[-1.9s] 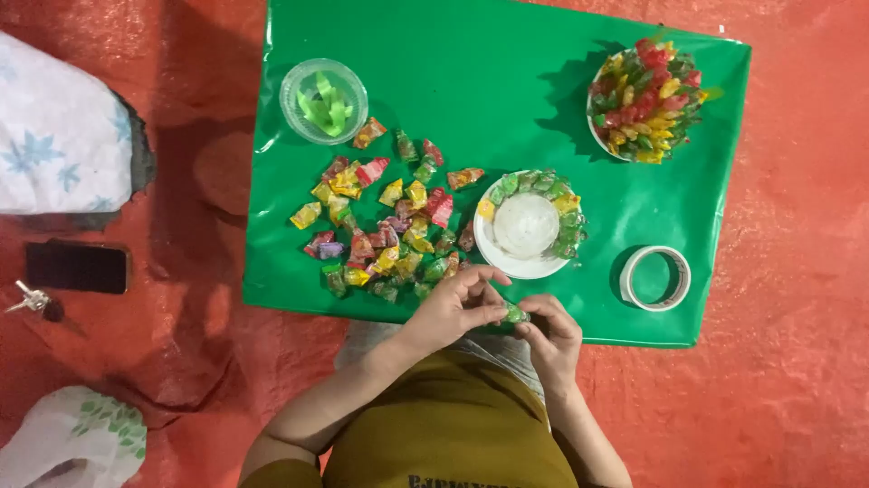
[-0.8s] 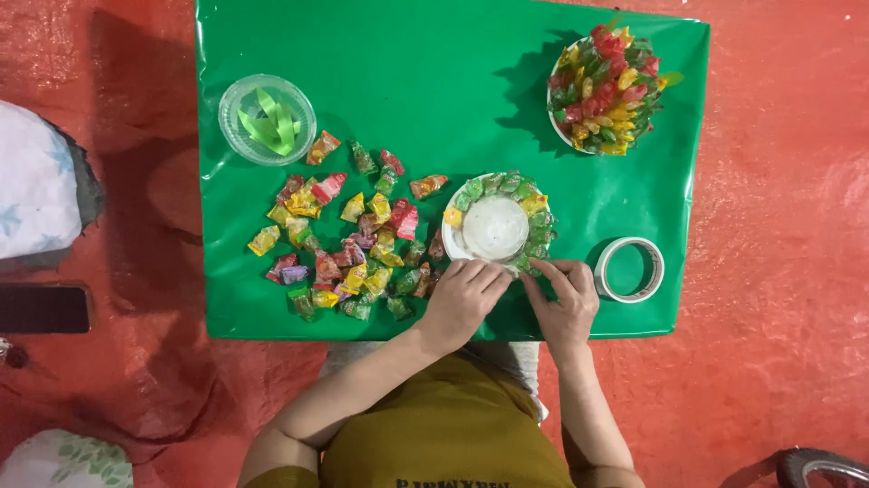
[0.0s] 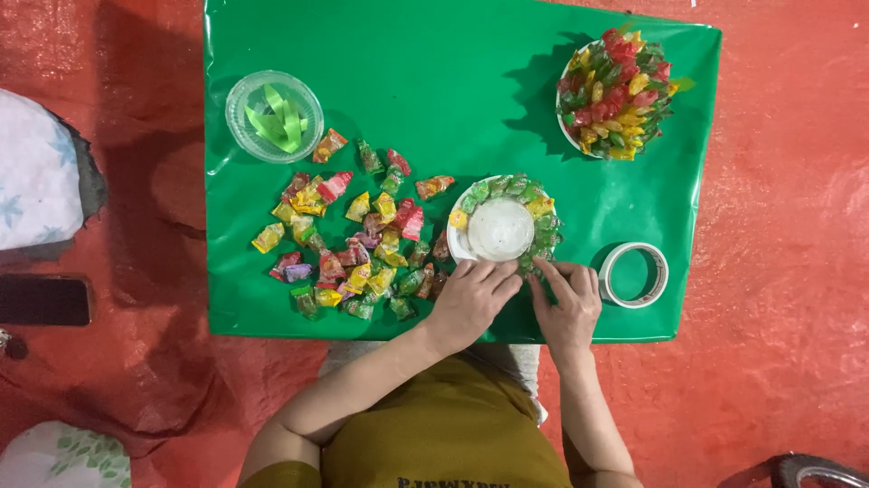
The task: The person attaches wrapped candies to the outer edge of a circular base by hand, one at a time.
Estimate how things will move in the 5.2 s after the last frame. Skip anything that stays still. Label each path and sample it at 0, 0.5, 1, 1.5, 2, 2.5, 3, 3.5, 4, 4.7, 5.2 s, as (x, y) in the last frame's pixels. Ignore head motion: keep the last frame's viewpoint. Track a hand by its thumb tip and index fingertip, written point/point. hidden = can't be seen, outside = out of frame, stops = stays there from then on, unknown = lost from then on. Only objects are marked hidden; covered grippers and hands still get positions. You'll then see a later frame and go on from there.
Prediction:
green wrapped candy: (402, 308) (402, 308) (402, 308) (402, 308) (402, 308) (402, 308) (401, 308) (453, 320) (489, 347) (517, 273) (519, 269)
left hand: (512, 282)/(517, 278) (518, 295)/(519, 278) (367, 256)/(366, 249) (357, 283)/(352, 276) (357, 293)/(353, 286) (352, 294)/(351, 297) (376, 310)/(389, 312) (452, 330)/(458, 314) (486, 355)/(498, 341) (493, 280)/(490, 277) (496, 268)/(482, 272)
right hand: (534, 271)/(537, 260) (554, 278)/(562, 262) (477, 318)/(475, 307) (427, 308)/(424, 302) (422, 311)/(422, 293) (411, 292)/(414, 272) (413, 309)/(412, 300) (459, 336)/(464, 322) (498, 369)/(492, 361) (526, 280)/(520, 282) (529, 280)/(522, 282)

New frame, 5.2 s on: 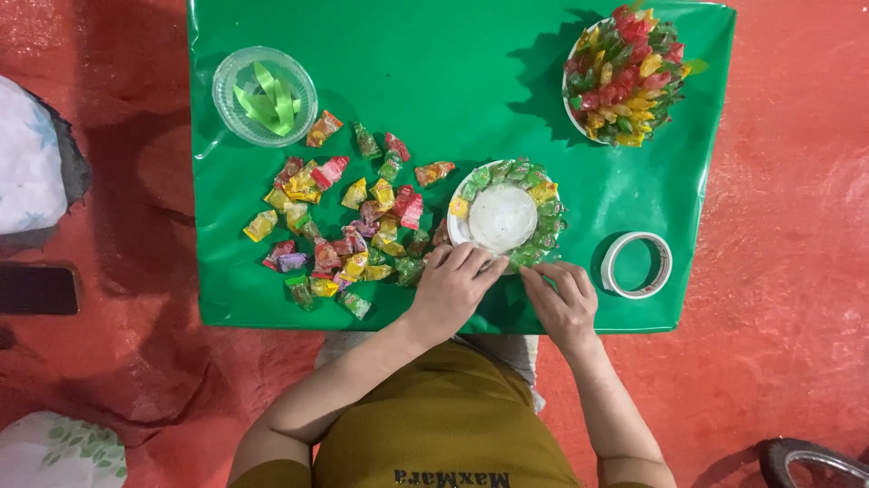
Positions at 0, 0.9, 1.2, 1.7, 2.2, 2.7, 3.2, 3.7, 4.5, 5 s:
yellow wrapped candy: (356, 264) (356, 264) (356, 264) (356, 264) (365, 260) (413, 273) (420, 298) (430, 299) (453, 312) (474, 315)
yellow wrapped candy: hidden hidden hidden hidden hidden (404, 271) (352, 259) (368, 253) stops
green wrapped candy: (354, 304) (354, 304) (354, 301) (352, 297) (352, 280) stops
left hand: (495, 258)/(481, 262) (498, 273)/(500, 260) (379, 254)/(378, 230) (356, 305)/(334, 299) (345, 298)/(334, 297) (406, 274)/(414, 258) (352, 265)/(342, 248) (409, 307)/(416, 296) (448, 321)/(452, 309) (469, 318)/(471, 318)
right hand: (529, 270)/(522, 272) (545, 275)/(554, 266) (537, 289)/(539, 286) (427, 297)/(424, 292) (372, 271)/(370, 265) (431, 277)/(431, 259) (425, 312)/(425, 287) (432, 312)/(431, 285) (459, 315)/(458, 310) (490, 315)/(483, 308)

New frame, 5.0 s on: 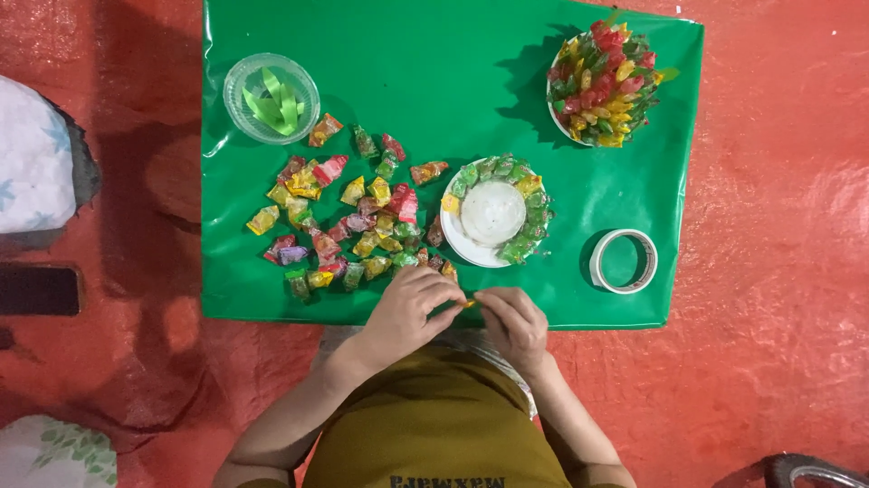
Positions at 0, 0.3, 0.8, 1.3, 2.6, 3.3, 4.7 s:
yellow wrapped candy: (467, 304) (478, 277) (481, 257) (485, 254) (482, 244) (489, 249) (493, 252)
left hand: (463, 304)/(464, 304) (470, 279)/(469, 287) (466, 243)/(475, 258) (479, 255)/(479, 257) (470, 234)/(475, 242) (484, 258)/(489, 257) (493, 267)/(491, 258)
right hand: (483, 305)/(476, 297) (547, 286)/(546, 276) (536, 279)/(537, 269) (532, 278)/(535, 267) (527, 279)/(544, 253) (526, 279)/(542, 253) (524, 276)/(532, 253)

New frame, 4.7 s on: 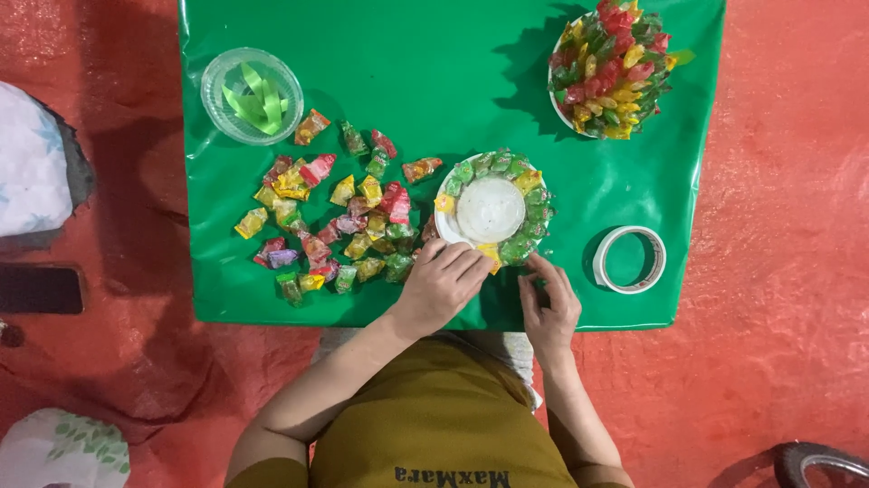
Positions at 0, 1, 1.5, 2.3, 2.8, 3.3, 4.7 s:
green wrapped candy: hidden hidden (391, 273) (427, 303) (431, 302) (453, 293) (454, 316)
left hand: (490, 271)/(488, 262) (403, 268)/(392, 261) (376, 274)/(383, 260) (419, 311)/(421, 291) (420, 308)/(420, 287) (424, 310)/(409, 278) (448, 322)/(449, 310)
right hand: (524, 277)/(532, 254) (546, 280)/(550, 266) (471, 315)/(468, 309) (448, 305)/(440, 296) (445, 311)/(446, 299) (466, 298)/(466, 293) (469, 316)/(471, 314)

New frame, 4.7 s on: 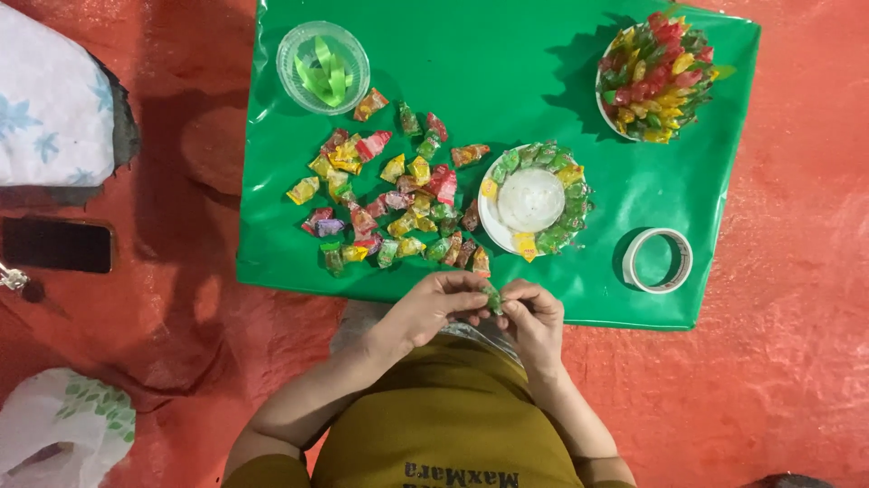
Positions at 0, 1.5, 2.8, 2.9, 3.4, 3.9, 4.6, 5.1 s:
green wrapped candy: (492, 297) (514, 236) stops
green wrapped candy: (387, 252) (387, 252) (387, 252) (387, 252) (420, 267) (454, 281) (473, 280) (484, 294)
left hand: (486, 301)/(488, 290) (521, 247)/(516, 239) (399, 221)/(389, 196) (386, 223)/(376, 203) (376, 245)/(367, 228) (441, 280)/(443, 272) (480, 294)/(486, 268) (476, 302)/(485, 268)
right hand: (504, 299)/(506, 297) (528, 253)/(530, 247) (500, 290)/(500, 283) (473, 282)/(472, 272) (404, 252)/(395, 245) (459, 286)/(467, 285) (480, 290)/(475, 297) (499, 286)/(494, 279)

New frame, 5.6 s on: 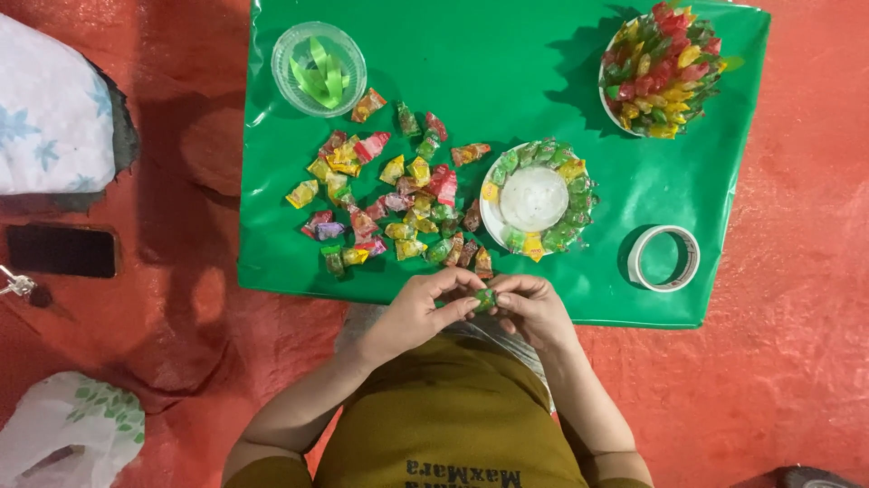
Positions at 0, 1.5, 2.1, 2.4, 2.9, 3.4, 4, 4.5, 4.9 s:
green wrapped candy: (485, 300) (497, 285) (503, 229) stops
left hand: (474, 299)/(484, 286) (488, 295)/(492, 275) (505, 240)/(502, 225) (510, 238)/(503, 221) (513, 239)/(504, 225) (505, 243)/(505, 225) (500, 247)/(505, 227) (433, 154)/(427, 146) (431, 154)/(414, 121)
right hand: (496, 298)/(495, 293) (492, 301)/(491, 300) (558, 257)/(554, 260) (562, 255)/(560, 254) (560, 250)/(562, 244) (522, 253)/(533, 238) (517, 255)/(525, 237) (551, 265)/(575, 242) (566, 271)/(581, 258)

